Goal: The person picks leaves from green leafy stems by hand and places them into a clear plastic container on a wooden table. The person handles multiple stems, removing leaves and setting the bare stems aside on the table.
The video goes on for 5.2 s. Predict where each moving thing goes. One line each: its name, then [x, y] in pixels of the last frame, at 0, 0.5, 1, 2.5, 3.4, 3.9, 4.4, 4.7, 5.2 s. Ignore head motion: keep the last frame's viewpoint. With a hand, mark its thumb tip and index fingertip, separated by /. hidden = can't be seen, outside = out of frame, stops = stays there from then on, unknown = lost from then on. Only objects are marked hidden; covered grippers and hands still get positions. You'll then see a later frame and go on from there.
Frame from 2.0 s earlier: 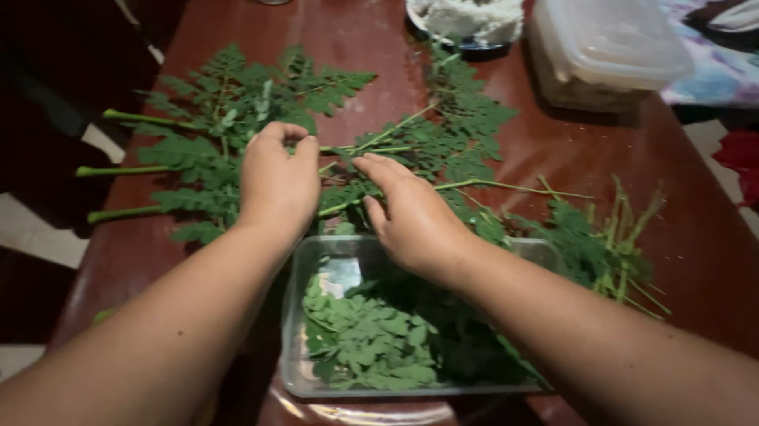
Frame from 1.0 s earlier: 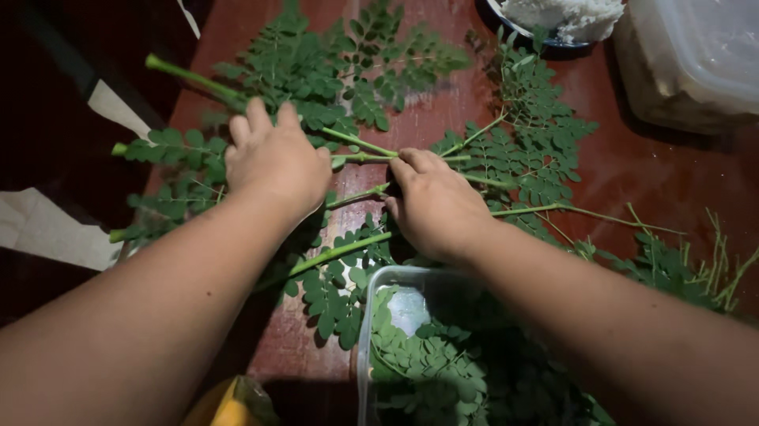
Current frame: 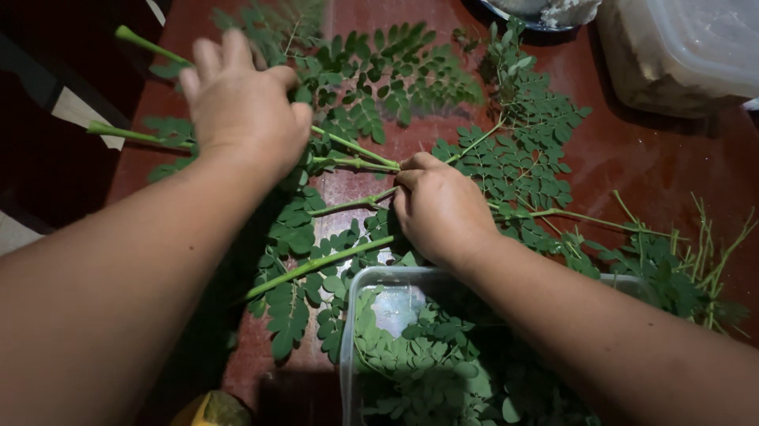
leafy moringa sprig: [368, 73] [344, 61] [250, 62] [454, 103] [473, 134] [456, 160] [452, 168] [449, 168] [424, 147]
left hand: [294, 115]/[286, 95] [267, 122]/[247, 119] [245, 119]/[237, 129] [441, 173]/[470, 184] [476, 175]/[491, 162] [484, 210]/[481, 212] [480, 220]/[483, 226] [477, 224]/[480, 229] [454, 191]/[457, 194]
right hand: [398, 189]/[400, 184] [403, 189]/[402, 189] [403, 189]/[404, 189] [463, 231]/[453, 232] [501, 266]/[505, 211] [555, 227]/[653, 140] [505, 249]/[506, 240] [496, 240]/[501, 236] [487, 271]/[498, 256]

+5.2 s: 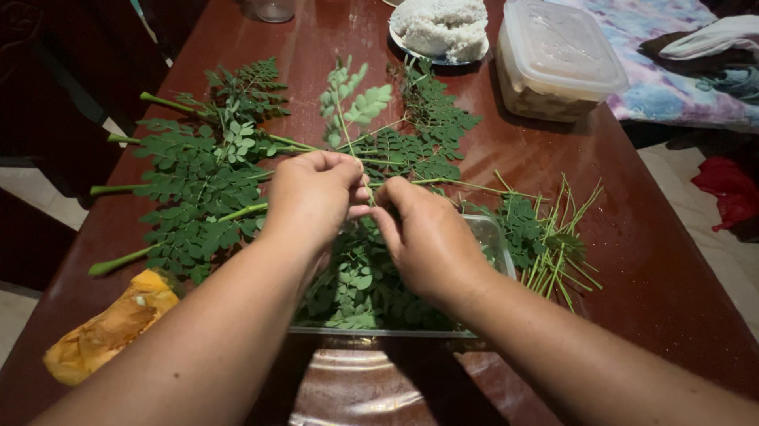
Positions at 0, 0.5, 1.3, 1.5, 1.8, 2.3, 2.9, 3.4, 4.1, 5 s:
leafy moringa sprig: [353, 148] [353, 155] [331, 161] [326, 146] [337, 131] [350, 125] [365, 129] [367, 147] [388, 152] [399, 148]
left hand: [357, 164]/[362, 169] [359, 173]/[363, 178] [341, 171]/[347, 171] [332, 154]/[340, 154] [347, 148]/[353, 146] [358, 149]/[357, 154] [366, 161]/[370, 163] [374, 185]/[375, 193] [387, 190]/[386, 198] [381, 193]/[382, 197]
right hand: [372, 212]/[383, 204] [367, 218]/[385, 217] [377, 203]/[385, 219] [392, 200]/[402, 208] [380, 194]/[382, 191] [366, 220]/[364, 211] [383, 177]/[389, 162] [380, 202]/[393, 201] [414, 131]/[409, 137] [414, 128]/[391, 166]

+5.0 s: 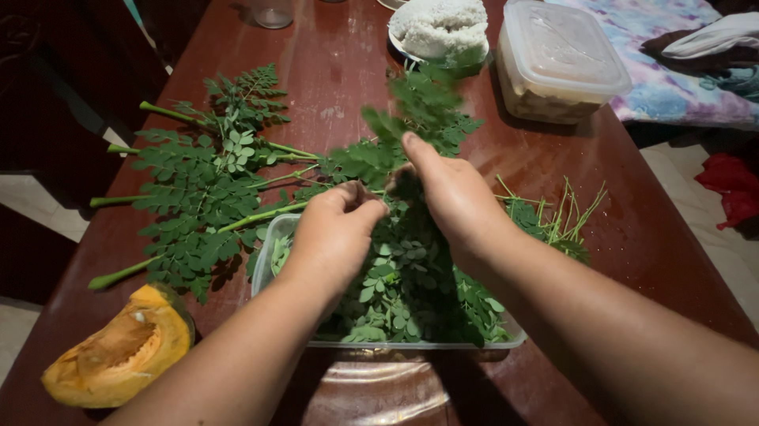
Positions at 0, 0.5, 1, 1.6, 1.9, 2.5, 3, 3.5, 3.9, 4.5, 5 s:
leafy moringa sprig: [397, 160] [389, 198] [371, 200] [371, 196] [377, 194] [368, 212] [374, 231] [363, 254] [377, 216] [331, 292] [341, 259]
left hand: [380, 205]/[381, 209] [371, 198]/[377, 207] [371, 186]/[380, 196] [343, 174]/[369, 189] [368, 178]/[374, 185] [368, 180]/[375, 189] [373, 186]/[384, 199] [372, 186]/[383, 197] [373, 202]/[381, 218] [367, 201]/[368, 218] [337, 163]/[333, 168]
right hand: [412, 141]/[390, 178] [389, 185]/[388, 200] [370, 226]/[372, 212] [409, 176]/[401, 155] [408, 168]/[400, 167] [378, 185]/[383, 181] [387, 209]/[389, 199] [379, 214]/[383, 206] [389, 214]/[390, 202] [397, 208]/[394, 217] [381, 313]/[372, 240]

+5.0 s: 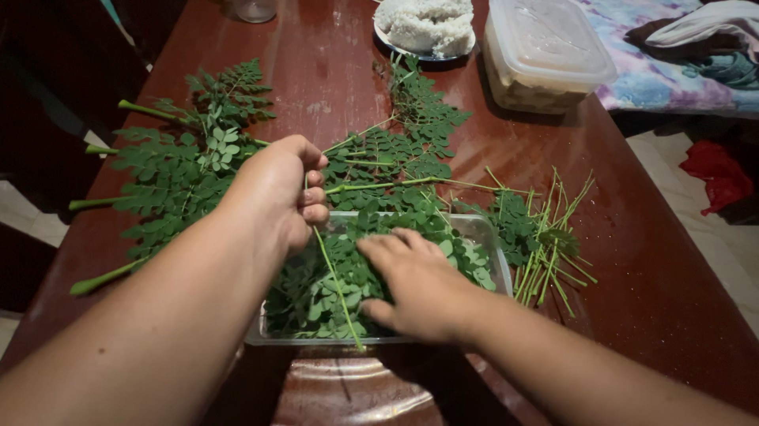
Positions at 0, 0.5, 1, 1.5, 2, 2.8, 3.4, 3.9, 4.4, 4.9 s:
leafy moringa sprig: [326, 254] [380, 205] [518, 271] hidden hidden hidden hidden hidden hidden hidden
long moringa branch: [213, 187] [213, 187] [213, 187] [213, 187] [278, 178] [260, 181] [242, 184] [257, 189] stops
forked leafy moringa sprig: [425, 104] [425, 104] [425, 104] [425, 104] [425, 104] [445, 66] [433, 59] [413, 78] [420, 73] [418, 105]
left hand: [319, 156]/[315, 162] [367, 137]/[364, 141] [440, 129]/[449, 158] [463, 137]/[464, 169] [384, 123]/[371, 131] [374, 130]/[359, 141] [397, 98]/[400, 108] [403, 115]/[396, 145] [405, 138]/[406, 136] [404, 146]/[401, 145]
right hand: [368, 307]/[358, 234] [392, 210]/[394, 205] [501, 196]/[500, 215] [520, 209]/[563, 190] [444, 181]/[456, 193] [431, 125]/[431, 111] [411, 114]/[412, 109] [420, 125]/[418, 111] [421, 142]/[424, 135] [417, 140]/[405, 142]

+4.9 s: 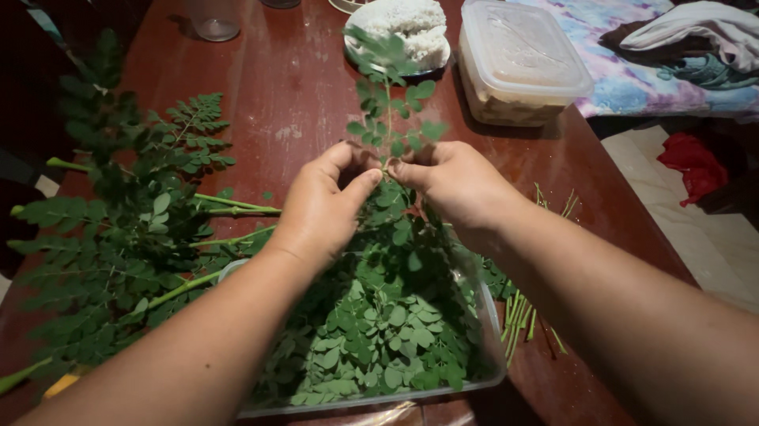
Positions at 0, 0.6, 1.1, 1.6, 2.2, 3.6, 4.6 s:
long moringa branch: [225, 241] [229, 243] [203, 232] stops
forked leafy moringa sprig: [391, 130] [384, 140] [396, 123] [349, 128] [344, 147] [303, 198] [320, 202]
left hand: [380, 175]/[377, 173] [376, 159]/[373, 156] [361, 127]/[376, 142] [350, 152]/[356, 158] [347, 200]/[345, 203] [333, 230]/[334, 233] [342, 236]/[334, 242]
right hand: [392, 168]/[380, 170] [401, 153]/[397, 157] [407, 131]/[396, 126] [368, 219]/[354, 193] [363, 208]/[365, 198] [358, 226]/[343, 210] [365, 263]/[363, 249]

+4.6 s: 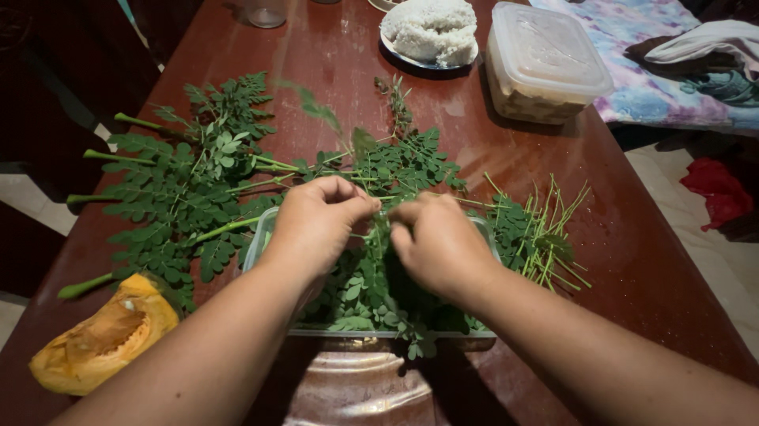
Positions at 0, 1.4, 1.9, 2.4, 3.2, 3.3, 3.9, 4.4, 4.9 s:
forked leafy moringa sprig: [362, 166] [345, 159] [356, 168] [374, 167] [374, 194] [377, 198] [369, 203] [373, 190] [377, 202]
left hand: [376, 201]/[368, 206] [357, 181]/[367, 191] [367, 183]/[372, 192] [365, 172]/[369, 195] [373, 199]/[372, 213] [376, 206]/[372, 211] [353, 186]/[347, 196] [358, 188]/[357, 200] [367, 200]/[358, 219]
right hand: [393, 229]/[392, 218] [373, 201]/[367, 193] [389, 186]/[380, 182] [423, 168]/[416, 161] [382, 199]/[379, 188] [382, 204]/[385, 195] [392, 231]/[398, 225] [389, 201]/[387, 185] [387, 203]/[387, 204]

